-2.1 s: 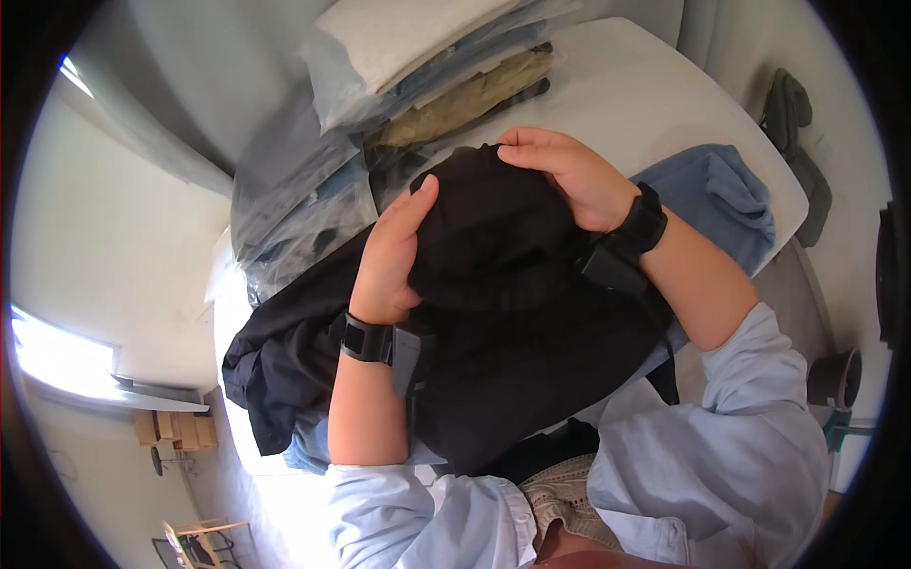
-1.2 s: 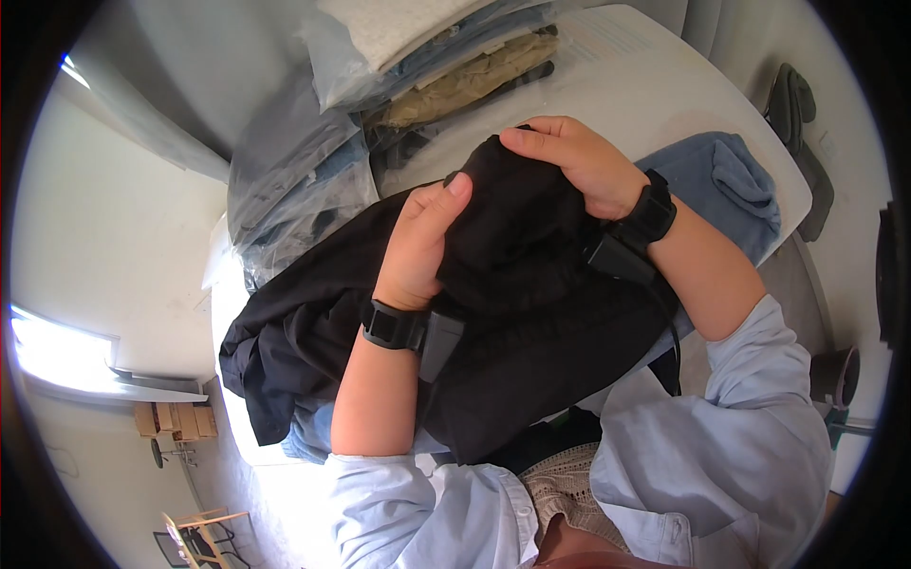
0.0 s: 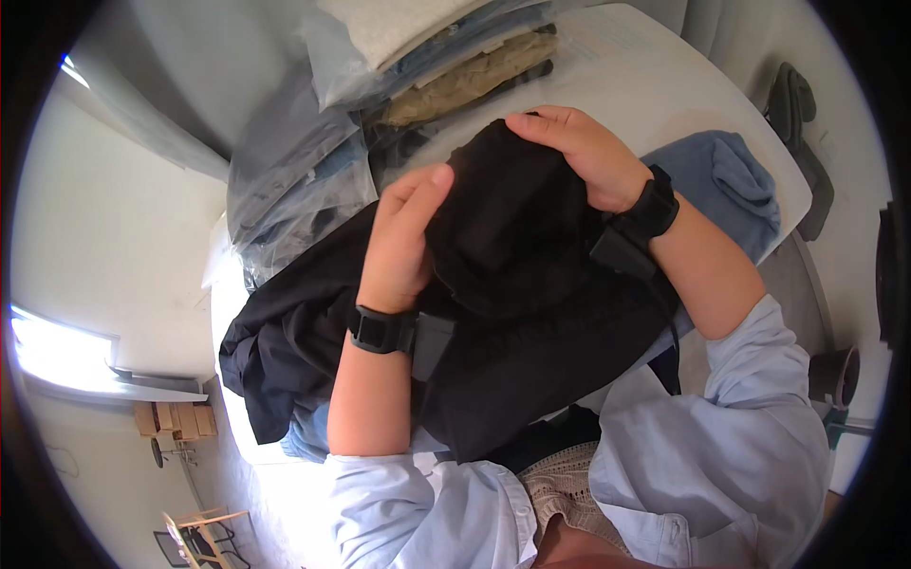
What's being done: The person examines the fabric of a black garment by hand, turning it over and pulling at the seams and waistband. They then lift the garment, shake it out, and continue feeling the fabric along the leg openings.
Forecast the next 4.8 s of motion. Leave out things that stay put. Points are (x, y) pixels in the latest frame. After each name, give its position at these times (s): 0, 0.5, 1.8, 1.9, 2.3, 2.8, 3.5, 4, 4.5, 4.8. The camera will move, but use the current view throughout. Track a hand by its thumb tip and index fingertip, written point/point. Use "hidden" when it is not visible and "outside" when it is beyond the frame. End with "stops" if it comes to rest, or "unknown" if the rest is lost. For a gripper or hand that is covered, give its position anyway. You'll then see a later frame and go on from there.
left hand: (439, 163)/(480, 165) (473, 181)/(492, 183) (386, 150)/(424, 143) (385, 151)/(422, 143) (391, 150)/(423, 138) (375, 153)/(376, 127) (416, 151)/(450, 144) (368, 158)/(398, 150) (451, 158)/(496, 183) (401, 151)/(429, 154)
right hand: (517, 116)/(498, 137) (526, 105)/(509, 127) (541, 88)/(515, 101) (540, 88)/(522, 94) (508, 201)/(508, 173) (519, 206)/(497, 182) (532, 201)/(503, 185) (535, 152)/(537, 139) (519, 188)/(530, 175) (498, 203)/(501, 180)

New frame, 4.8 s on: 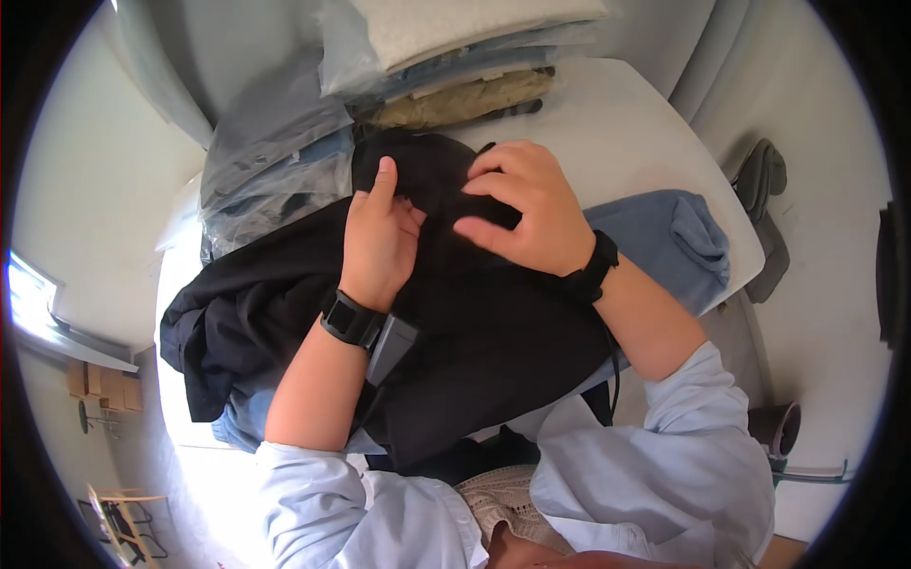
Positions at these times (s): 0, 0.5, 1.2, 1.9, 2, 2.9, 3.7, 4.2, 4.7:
left hand: (393, 150)/(419, 159) (439, 172)/(458, 179) (365, 157)/(397, 150) (427, 190)/(437, 174) (435, 196)/(441, 182) (359, 184)/(370, 152) (404, 190)/(417, 154) (369, 165)/(392, 155) (415, 169)/(411, 158)
right hand: (473, 216)/(481, 196) (497, 159)/(536, 211) (524, 140)/(508, 137) (544, 116)/(547, 150) (530, 121)/(535, 138) (545, 121)/(523, 118) (503, 154)/(465, 159) (517, 143)/(493, 133) (469, 222)/(448, 182)

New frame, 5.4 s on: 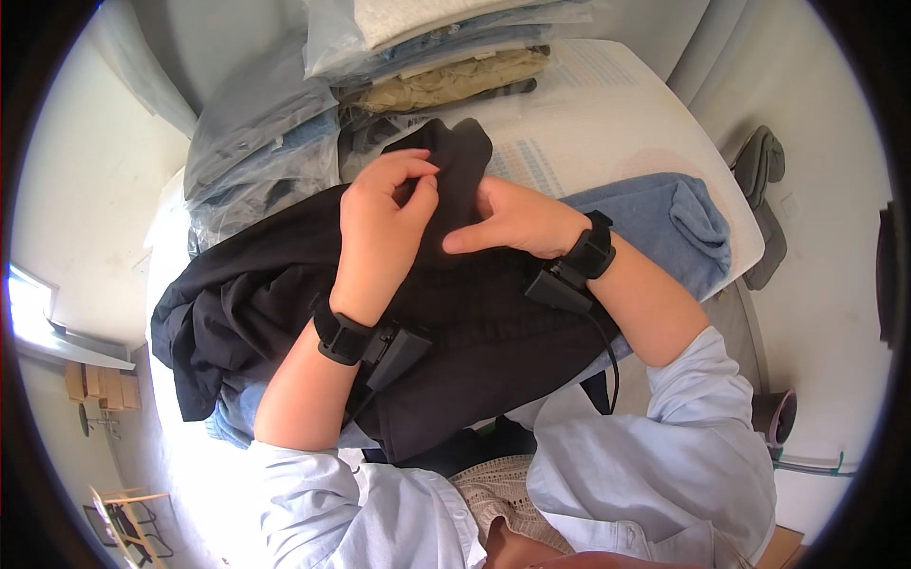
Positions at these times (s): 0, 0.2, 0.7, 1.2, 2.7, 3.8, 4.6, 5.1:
left hand: (427, 175)/(429, 164) (388, 156)/(398, 147) (391, 155)/(402, 145) (373, 154)/(383, 145) (442, 200)/(442, 215) (433, 156)/(438, 186) (424, 188)/(438, 155) (480, 212)/(497, 234)
right hand: (448, 246)/(424, 199) (460, 220)/(435, 182) (474, 150)/(455, 168) (460, 170)/(436, 194) (499, 126)/(479, 137) (493, 158)/(483, 135) (506, 125)/(495, 131) (498, 138)/(464, 138)

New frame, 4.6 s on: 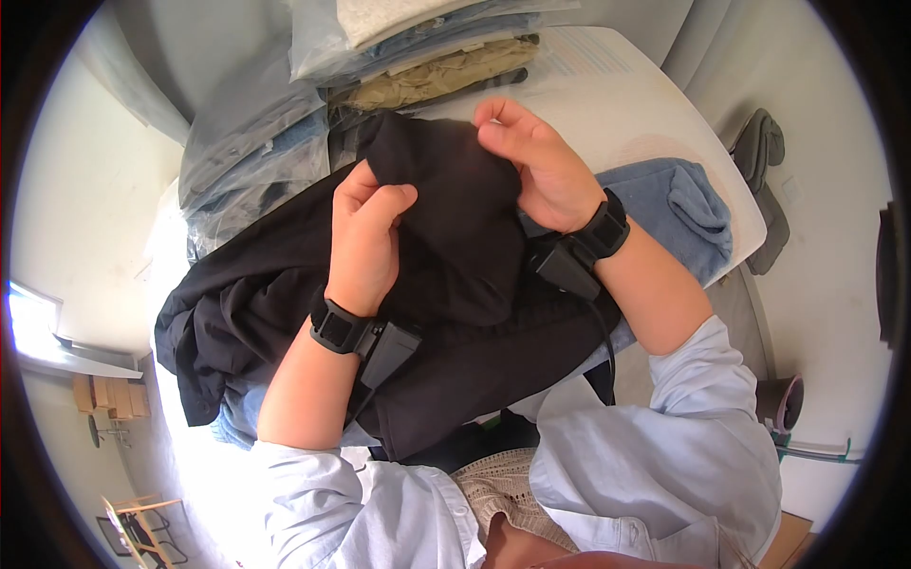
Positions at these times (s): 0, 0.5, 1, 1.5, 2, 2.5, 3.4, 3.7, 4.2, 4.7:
black trousers: (420, 284) (425, 296) (419, 292) (410, 279) (412, 279) (411, 281) (405, 259) (410, 255) (416, 270) (397, 296)
left hand: (411, 185)/(423, 151) (467, 206)/(488, 228) (436, 158)/(465, 229) (393, 158)/(414, 146) (372, 167)/(367, 132) (389, 176)/(397, 151) (190, 163)/(180, 87) (275, 149)/(271, 97) (322, 156)/(323, 108) (168, 183)/(190, 104)
right hand: (490, 117)/(481, 124) (484, 130)/(450, 132) (506, 118)/(470, 119) (536, 87)/(514, 69) (542, 92)/(531, 66) (538, 73)/(509, 95) (619, 70)/(607, 57) (561, 92)/(560, 89) (627, 63)/(633, 54) (586, 275)/(576, 252)

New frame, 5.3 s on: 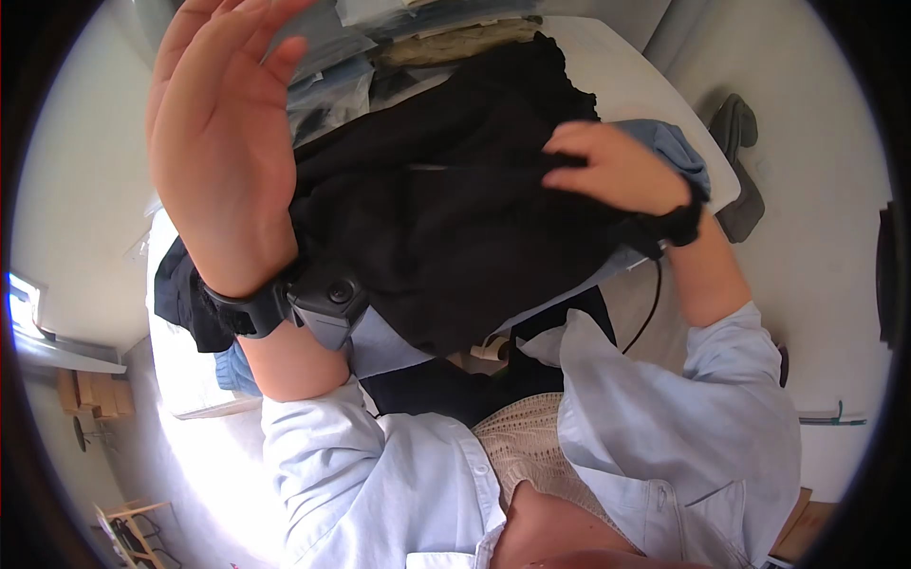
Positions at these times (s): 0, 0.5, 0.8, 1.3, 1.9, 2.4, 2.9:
black trousers: (399, 206) (405, 157) (420, 173) (444, 161) (435, 163) stops
left hand: (222, 21)/outside (367, 6)/(401, 7) (452, 80)/(455, 78) (462, 97)/(447, 77) (406, 79)/(423, 84) (407, 78)/(414, 72) (444, 89)/(451, 84)
right hand: (556, 176)/(544, 143) (579, 2)/(558, 16) (493, 78)/(481, 71) (474, 119)/(455, 101) (471, 97)/(467, 116) (517, 64)/(501, 48) (525, 54)/(509, 55)

